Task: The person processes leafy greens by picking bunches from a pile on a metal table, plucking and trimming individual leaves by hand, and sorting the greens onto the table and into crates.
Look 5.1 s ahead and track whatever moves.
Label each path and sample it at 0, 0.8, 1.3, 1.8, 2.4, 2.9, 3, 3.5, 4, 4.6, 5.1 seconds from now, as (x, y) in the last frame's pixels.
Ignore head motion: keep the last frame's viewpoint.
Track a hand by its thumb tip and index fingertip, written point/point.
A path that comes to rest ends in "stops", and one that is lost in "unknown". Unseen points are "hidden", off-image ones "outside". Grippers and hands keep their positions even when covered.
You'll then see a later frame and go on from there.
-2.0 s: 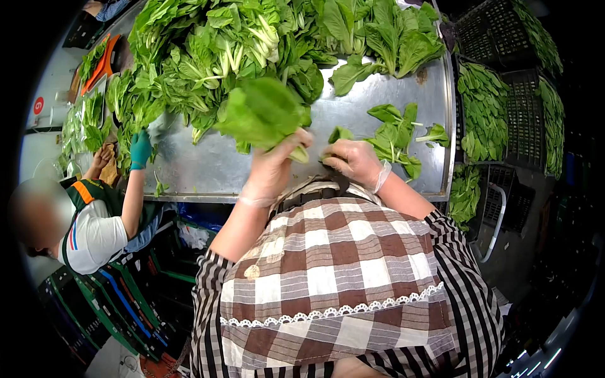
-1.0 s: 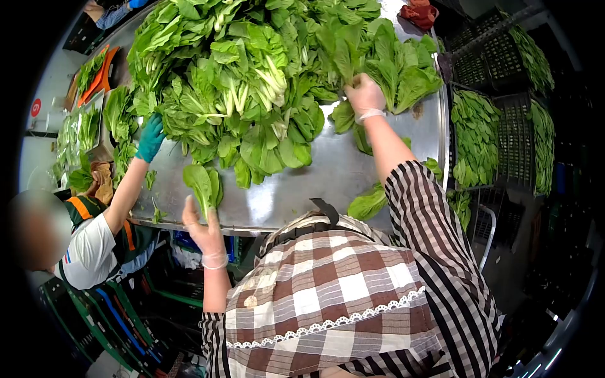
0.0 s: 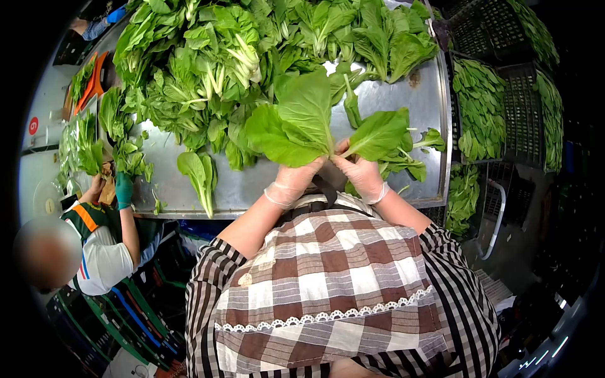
large bok choy head: (301, 123) (293, 116) (296, 115) (287, 120) (271, 127) (261, 142) (262, 141) (246, 152) (218, 160) (218, 159) (237, 147)
broad outer bok choy leaves: (380, 135) (376, 129) (357, 123) (380, 136) (366, 151) (369, 158) (373, 150) (355, 170) (355, 175) stops
small bok choy sprig: (342, 81) (342, 81) (342, 81) (342, 81) (342, 81) (342, 81) (342, 81) (342, 81) (342, 81) (325, 103) (291, 129)
left hand: (326, 157)/(323, 142) (321, 152)/(317, 139) (319, 152)/(314, 138) (315, 150)/(309, 133) (308, 148)/(312, 141) (313, 153)/(313, 140) (317, 156)/(316, 142) (292, 179)/(287, 158) (260, 181)/(253, 163) (257, 165)/(261, 157) (293, 155)/(289, 144)
right hand: (333, 158)/(337, 150) (336, 148)/(341, 141) (329, 144)/(333, 135) (338, 145)/(336, 137) (337, 156)/(327, 143) (341, 165)/(330, 163) (344, 163)/(334, 164) (376, 159)/(378, 145) (345, 116)/(343, 108) (350, 112)/(353, 113) (316, 153)/(320, 152)

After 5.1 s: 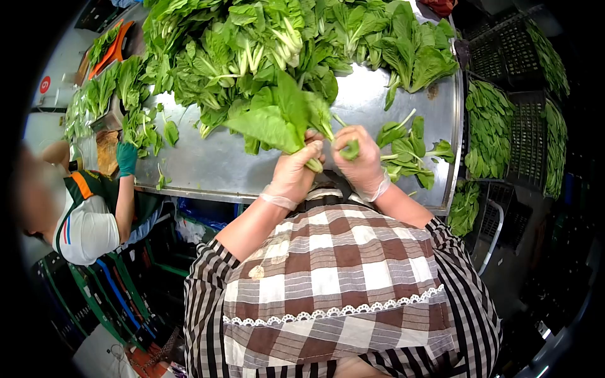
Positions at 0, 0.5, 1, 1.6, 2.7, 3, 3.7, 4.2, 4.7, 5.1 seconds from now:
large bok choy head: (274, 121) (277, 120) (279, 115) (276, 117) (265, 116) (233, 130) (192, 150) (216, 157) (218, 150) (218, 150)
small bok choy sprig: (321, 117) (316, 113) (332, 125) (325, 120) hidden hidden hidden hidden hidden hidden
slender bok choy head: hidden hidden hidden hidden hidden hidden hidden (367, 54) (392, 107) (376, 118)
left hand: (316, 144)/(312, 134) (316, 145)/(315, 133) (317, 148)/(316, 130) (316, 149)/(310, 131) (308, 150)/(305, 136) (271, 151)/(271, 142) (213, 169)/(208, 167) (221, 186)/(197, 172) (232, 177)/(212, 159) (289, 161)/(287, 144)
right hand: (338, 146)/(342, 145) (322, 158)/(332, 152) (324, 153)/(332, 146) (326, 151)/(331, 144) (342, 149)/(344, 151) (361, 154)/(367, 142) (357, 99)/(361, 86) (358, 86)/(365, 73) (388, 134)/(391, 133) (389, 149)/(387, 147)

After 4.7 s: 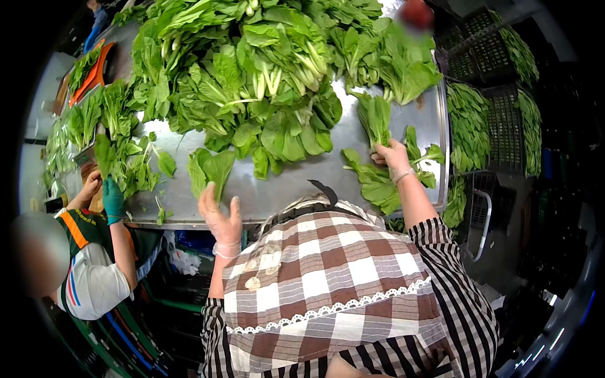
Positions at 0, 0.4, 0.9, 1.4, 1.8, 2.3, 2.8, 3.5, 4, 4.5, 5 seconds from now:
slender bok choy head: (374, 118) (361, 130) (375, 145) (376, 142) (349, 139) (346, 142) (345, 141) (342, 142) (313, 133) (296, 140) (284, 151)
left hand: (233, 199)/(212, 184) (286, 180)/(283, 165) (282, 192)/(280, 183) (266, 197)/(265, 191) (263, 195)/(263, 190) (262, 194)/(261, 189) (262, 194)/(261, 189) (262, 193)/(261, 187) (281, 182)/(280, 172) (297, 171)/(293, 162) (300, 173)/(294, 161)
right hand: (373, 145)/(375, 143) (374, 158)/(372, 156) (369, 165)/(371, 162) (359, 159)/(361, 154) (339, 169)/(339, 164) (338, 171)/(337, 166) (338, 171)/(336, 165) (336, 174)/(333, 167) (309, 174)/(313, 166) (302, 178)/(306, 167) (308, 173)/(309, 169)

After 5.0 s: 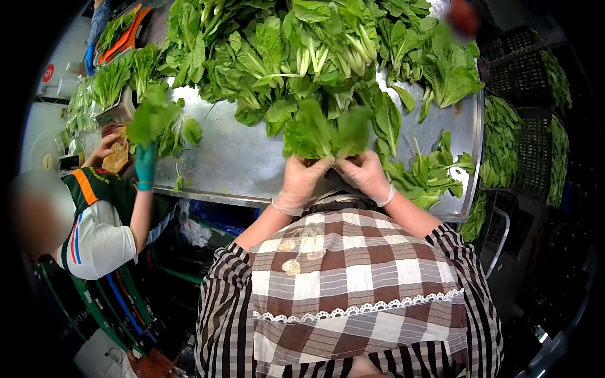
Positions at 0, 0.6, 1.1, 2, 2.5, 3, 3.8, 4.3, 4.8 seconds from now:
slender bok choy head: (317, 134) (304, 147) (304, 162) (295, 143) (293, 146) (286, 145) (305, 134) (292, 135) (283, 130)
oval green leaf: (354, 130) (380, 154) (396, 162) hidden hidden hidden hidden hidden hidden
long veined bok choy leaves: (386, 118) (386, 118) (386, 118) (402, 114) (390, 112) (320, 115) hidden hidden hidden
left hand: (330, 159)/(326, 146) (332, 173)/(323, 139) (332, 173)/(329, 148) (319, 164)/(320, 143) (317, 166)/(319, 143) (306, 160)/(305, 143) (323, 165)/(318, 143) (325, 164)/(324, 150) (305, 157)/(299, 140)
right hand: (338, 161)/(340, 157) (334, 169)/(336, 164) (364, 164)/(368, 162) (400, 148)/(403, 149) (369, 155)/(373, 152) (331, 160)/(325, 156) (328, 170)/(340, 164) (326, 169)/(337, 164) (329, 170)/(333, 167)

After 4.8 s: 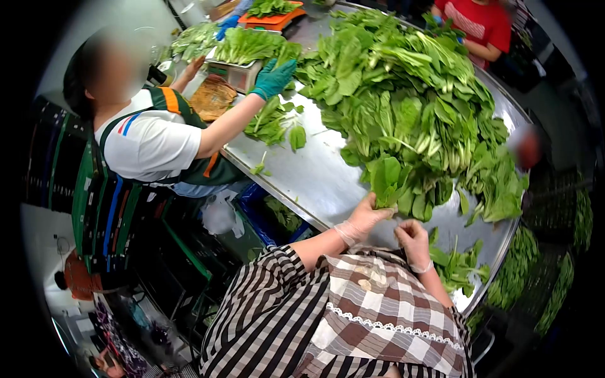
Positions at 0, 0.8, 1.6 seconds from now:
slender bok choy head: (385, 181) (371, 196) (331, 148)
left hand: (391, 210)/(390, 196) (365, 218)/(361, 200) (343, 175)/(337, 161)
right hand: (396, 229)/(399, 229) (381, 225)/(381, 223) (365, 205)/(365, 199)

